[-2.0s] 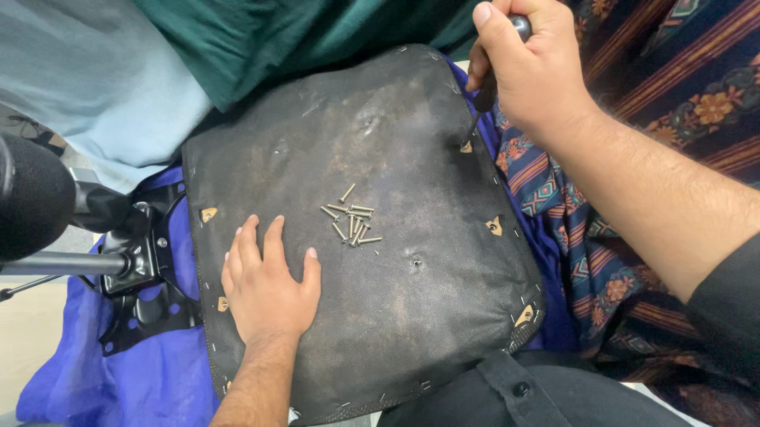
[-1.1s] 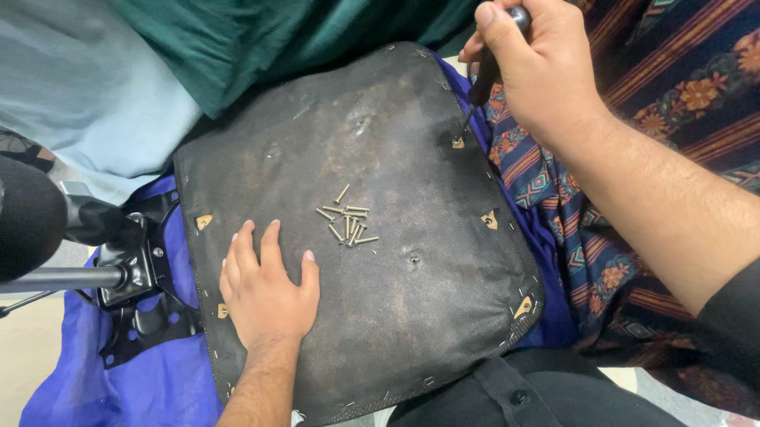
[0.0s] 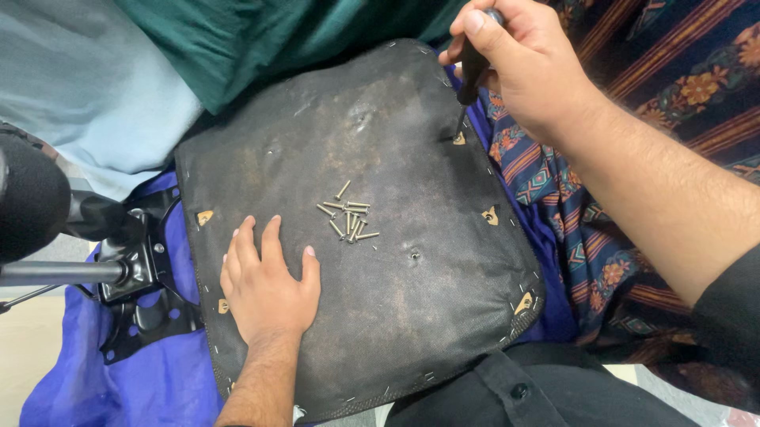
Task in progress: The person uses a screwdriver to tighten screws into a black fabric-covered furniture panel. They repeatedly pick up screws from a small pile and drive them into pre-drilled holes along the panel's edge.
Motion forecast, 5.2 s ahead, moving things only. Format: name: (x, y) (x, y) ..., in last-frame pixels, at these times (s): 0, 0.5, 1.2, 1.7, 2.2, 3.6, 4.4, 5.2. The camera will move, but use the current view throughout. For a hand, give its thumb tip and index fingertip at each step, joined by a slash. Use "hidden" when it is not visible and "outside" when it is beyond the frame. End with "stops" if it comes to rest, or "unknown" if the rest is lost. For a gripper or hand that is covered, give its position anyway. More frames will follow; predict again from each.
black-handled screwdriver: (470, 81) (465, 75) (476, 83) (479, 81) (466, 84) (454, 84) (461, 92) (450, 80)
left hand: (307, 252)/(271, 219) (308, 253)/(271, 219) (309, 252)/(272, 219) (308, 252)/(273, 217) (314, 246)/(283, 223) (331, 254)/(324, 207) (327, 247)/(324, 207) (327, 247)/(317, 207)
right hand: (473, 23)/(462, 37) (466, 12)/(445, 23) (477, 1)/(468, 25) outside/(477, 27) (469, 8)/(448, 37) (458, 23)/(452, 20) (466, 31)/(478, 32) (452, 21)/(451, 16)

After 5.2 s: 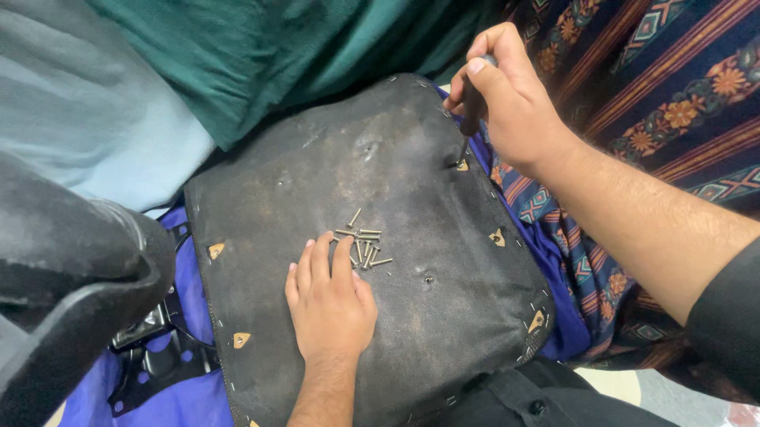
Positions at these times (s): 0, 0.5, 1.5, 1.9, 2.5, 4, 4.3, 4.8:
black-handled screwdriver: (471, 116) (475, 113) (468, 114) (471, 111) (482, 113) (477, 124) (476, 115) (488, 122)
right hand: (473, 65)/(471, 60) (489, 60)/(473, 57) (463, 55)/(475, 58) (455, 50)/(472, 48) (496, 51)/(479, 56) (456, 71)/(489, 80) (489, 43)/(471, 71) (477, 63)/(509, 80)

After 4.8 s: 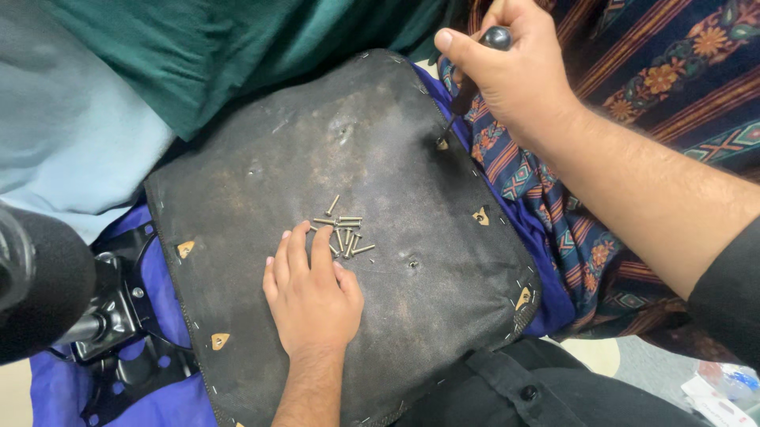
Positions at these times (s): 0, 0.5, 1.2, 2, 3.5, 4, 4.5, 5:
black-handled screwdriver: (464, 95) (455, 87) (456, 90) (442, 96) (448, 90) (445, 96) (456, 101) (509, 150)
right hand: (449, 30)/(484, 47) (469, 10)/(439, 29) (423, 41)/(469, 44) (425, 81)/(420, 70) (462, 91)/(438, 71) (436, 87)/(445, 72) (454, 90)/(459, 74) (535, 147)/(520, 134)

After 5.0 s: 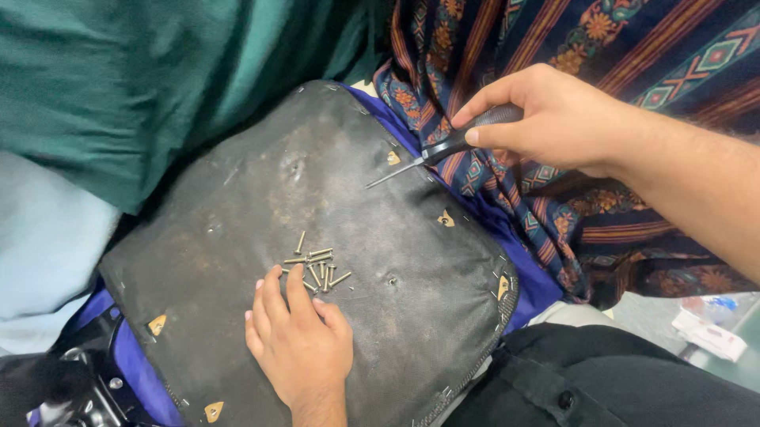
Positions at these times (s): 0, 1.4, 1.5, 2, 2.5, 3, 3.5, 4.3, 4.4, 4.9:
black-handled screwdriver: (449, 146) (488, 122) (490, 113) (400, 142) (426, 127) (409, 120) (408, 114) (392, 122) (391, 122) (382, 114)
left hand: (315, 304)/(292, 269) (315, 311)/(291, 272) (316, 317)/(289, 280) (310, 317)/(284, 279) (314, 321)/(288, 285) stops
right hand: (470, 138)/(455, 129) (541, 139)/(471, 178) (541, 129)/(471, 165) (471, 133)/(455, 112) (438, 114)/(439, 90) (410, 112)/(413, 80) (407, 102)/(407, 72) (396, 114)/(386, 72) (392, 114)/(390, 72) (391, 101)/(361, 74)

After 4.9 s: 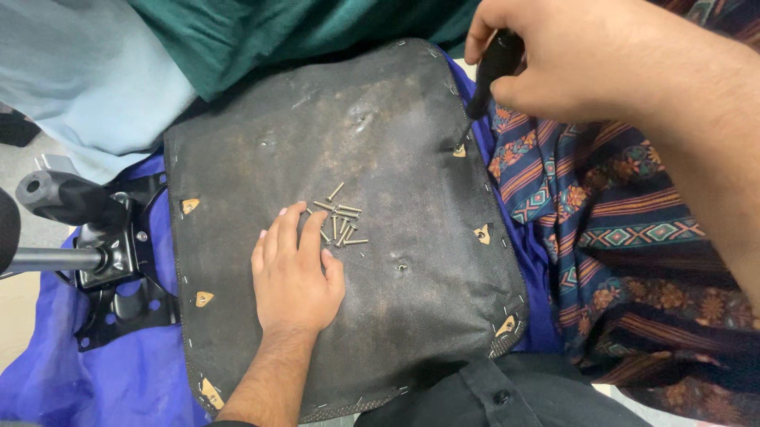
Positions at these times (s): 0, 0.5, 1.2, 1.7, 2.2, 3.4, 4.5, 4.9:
right hand: (498, 86)/(483, 46) (487, 87)/(490, 45) (475, 73)/(510, 64) (465, 59)/(478, 70) (475, 70)/(474, 62) (492, 44)/(499, 73) (478, 60)/(496, 65) (471, 25)/(483, 72)

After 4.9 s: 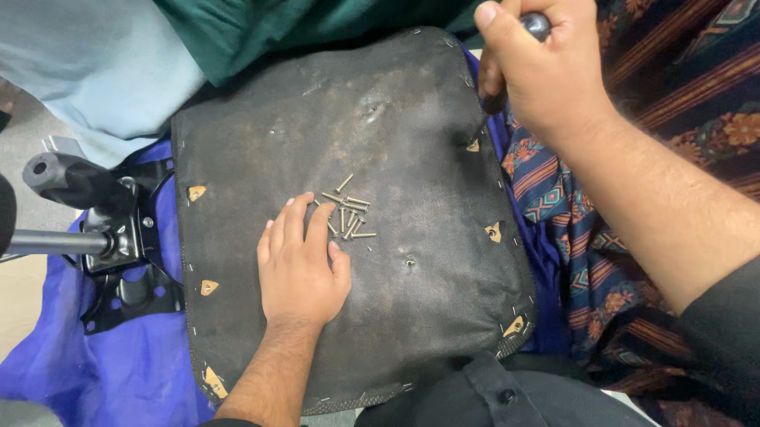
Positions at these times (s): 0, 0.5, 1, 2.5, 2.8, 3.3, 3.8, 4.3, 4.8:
right hand: (491, 17)/(501, 66) outside/(514, 36) (514, 94)/(504, 66) (474, 75)/(484, 47) (494, 57)/(502, 34) (517, 59)/(522, 37) (536, 10)/(511, 23) (540, 5)/(510, 14) (563, 5)/(523, 42)

